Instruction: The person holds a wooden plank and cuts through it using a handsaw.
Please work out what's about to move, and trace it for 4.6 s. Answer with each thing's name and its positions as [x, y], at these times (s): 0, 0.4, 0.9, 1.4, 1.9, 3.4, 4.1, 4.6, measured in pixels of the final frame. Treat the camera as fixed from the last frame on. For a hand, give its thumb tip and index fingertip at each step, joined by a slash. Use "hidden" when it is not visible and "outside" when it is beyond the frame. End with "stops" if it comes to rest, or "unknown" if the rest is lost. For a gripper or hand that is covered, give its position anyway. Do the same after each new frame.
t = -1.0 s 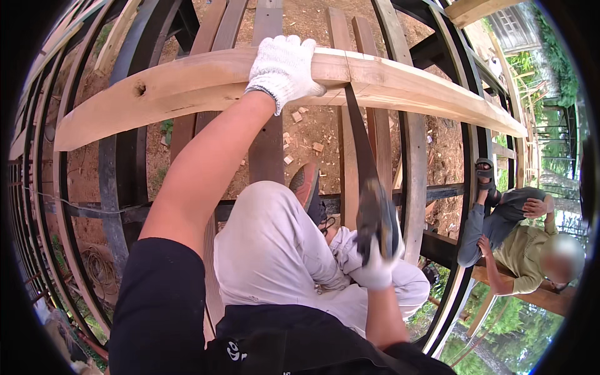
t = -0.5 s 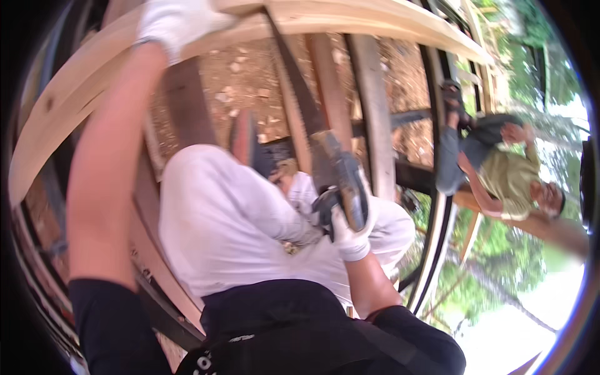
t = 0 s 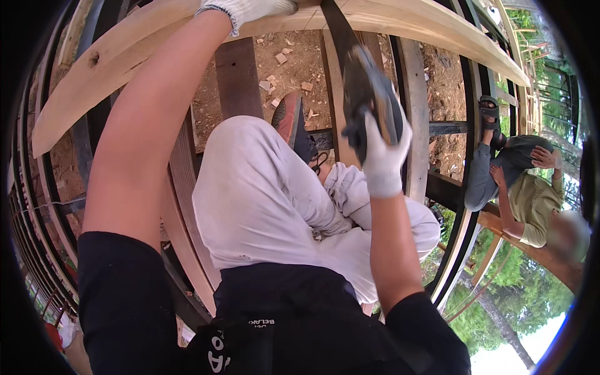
handsaw with black and orange handle: [354, 56] [355, 6] [355, 13] [364, 95] [375, 143] [337, 14] [347, 63] [329, 19]
left hand: [293, 3]/outside [313, 6]/outside [311, 1]/outside outside [295, 2]/outside [292, 6]/outside [291, 8]/outside [282, 1]/outside
right hand: [359, 110]/[368, 92] [355, 59]/[370, 40] [359, 69]/[376, 50] [365, 158]/[382, 129] [376, 203]/[390, 175] [330, 55]/[351, 32] [345, 113]/[364, 84] [318, 53]/[341, 24]

